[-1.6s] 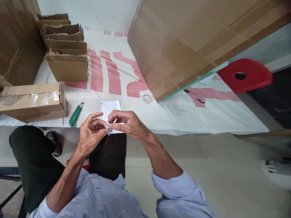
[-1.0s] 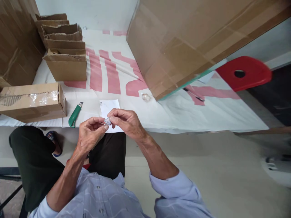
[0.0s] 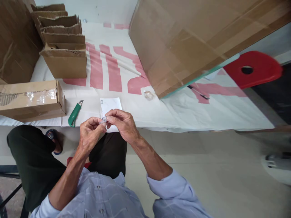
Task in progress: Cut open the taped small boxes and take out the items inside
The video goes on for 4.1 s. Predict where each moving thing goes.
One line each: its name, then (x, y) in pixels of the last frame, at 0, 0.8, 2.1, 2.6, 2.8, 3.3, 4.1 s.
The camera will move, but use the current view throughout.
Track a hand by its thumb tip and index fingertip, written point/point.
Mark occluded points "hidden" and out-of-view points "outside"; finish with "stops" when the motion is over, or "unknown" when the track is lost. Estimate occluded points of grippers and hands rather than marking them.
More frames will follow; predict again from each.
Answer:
small metal clip: (105, 120) (103, 116) (115, 103) (106, 101) stops
small metal clip: hidden hidden (101, 127) (100, 125) (101, 126) (109, 130) (109, 131)
left hand: (111, 123)/(104, 125) (109, 120)/(102, 116) (107, 128)/(103, 130) (105, 128)/(100, 129) (104, 127)/(101, 129) (109, 132)/(111, 134) (109, 133)/(111, 135)
right hand: (105, 117)/(107, 120) (105, 116)/(105, 119) (114, 102)/(114, 105) (107, 100)/(105, 102) (107, 100)/(105, 102) unknown

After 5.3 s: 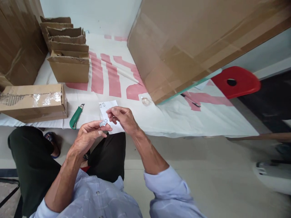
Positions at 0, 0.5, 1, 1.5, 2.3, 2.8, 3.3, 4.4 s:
small metal clip: (103, 123) (107, 122) (105, 120) (105, 120) (106, 121) (112, 112) (108, 103) (112, 102)
small metal clip: hidden hidden hidden hidden hidden (105, 120) (111, 126) (106, 118)
left hand: (105, 132)/(106, 124) (107, 123)/(107, 123) (106, 122)/(103, 121) (105, 122)/(100, 119) (103, 124)/(104, 128) (100, 122)/(98, 125) (110, 130)/(111, 132) (105, 119)/(103, 122)
right hand: (109, 108)/(107, 113) (108, 120)/(109, 125) (106, 120)/(107, 120) (107, 119)/(107, 124) (105, 119)/(106, 124) (112, 111)/(113, 114) (109, 103)/(109, 105) (108, 117)/(106, 118)

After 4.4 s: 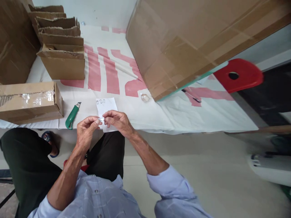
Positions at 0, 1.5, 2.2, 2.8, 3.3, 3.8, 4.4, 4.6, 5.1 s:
small taped cardboard box: (30, 103) (30, 103) (30, 103) (35, 107) (70, 106) (70, 107) (73, 100) (74, 100) (77, 99)
white paper sheet: (107, 113) (107, 113) (119, 113) (118, 131) stops
small metal clip: (101, 120) (107, 101) (121, 96) stops
left hand: (101, 120)/(100, 122) (104, 131)/(108, 128) (80, 127)/(83, 124) (14, 110)/(3, 104) (54, 132)/(35, 104) (68, 131)/(43, 108) (78, 124)/(59, 100) (80, 124)/(60, 99) (84, 123)/(65, 97)
right hand: (104, 117)/(103, 118) (108, 101)/(109, 100) (115, 122)/(113, 116) (90, 117)/(90, 108) (86, 113)/(88, 107) (96, 111)/(97, 103) (69, 114)/(66, 115) (71, 113)/(66, 114) (71, 111)/(66, 109)

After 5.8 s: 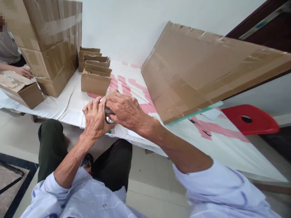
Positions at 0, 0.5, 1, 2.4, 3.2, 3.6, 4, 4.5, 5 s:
small taped cardboard box: (108, 105) (111, 104) (109, 104) hidden hidden hidden (91, 112) (87, 110) (88, 109)
green utility knife: (105, 128) (105, 128) (105, 128) (105, 128) (105, 128) (105, 128) (105, 128) (105, 128) (116, 116)
right hand: (109, 109)/(104, 106) (112, 108)/(107, 107) (110, 109)/(106, 112) (144, 109)/(141, 111) (142, 112)/(139, 115) (149, 111)/(145, 110) (116, 117)/(114, 112) (109, 122)/(107, 115) (110, 126)/(110, 121)

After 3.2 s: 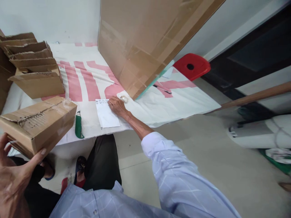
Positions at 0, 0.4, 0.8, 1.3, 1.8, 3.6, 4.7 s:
small taped cardboard box: hidden hidden (44, 135) (36, 137) (35, 137) (45, 140) (40, 133)
right hand: (109, 102)/(108, 105) (113, 101)/(109, 101) (78, 126)/(75, 121) (71, 137)/(67, 129) (81, 133)/(80, 128) unknown

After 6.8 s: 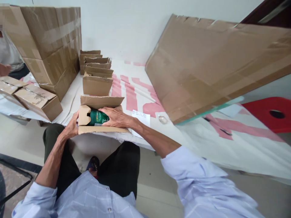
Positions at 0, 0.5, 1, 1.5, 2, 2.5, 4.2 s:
small taped cardboard box: (100, 116) (105, 118) (110, 115) (110, 115) (110, 115) (104, 111) (105, 121)
green lidded canister: (100, 117) (113, 92) (111, 73) (105, 81) (103, 73) (84, 42) (102, 87)
left hand: (89, 131)/(85, 109) (86, 131)/(84, 108) (113, 96)/(104, 68) (108, 94)/(100, 81) (111, 91)/(97, 69) (94, 72)/(78, 53) unknown
right hand: (102, 125)/(97, 112) (120, 98)/(116, 86) (123, 72)/(112, 70) (113, 75)/(105, 78) (107, 93)/(112, 74) (108, 123)/(106, 122) (123, 134)/(110, 130)

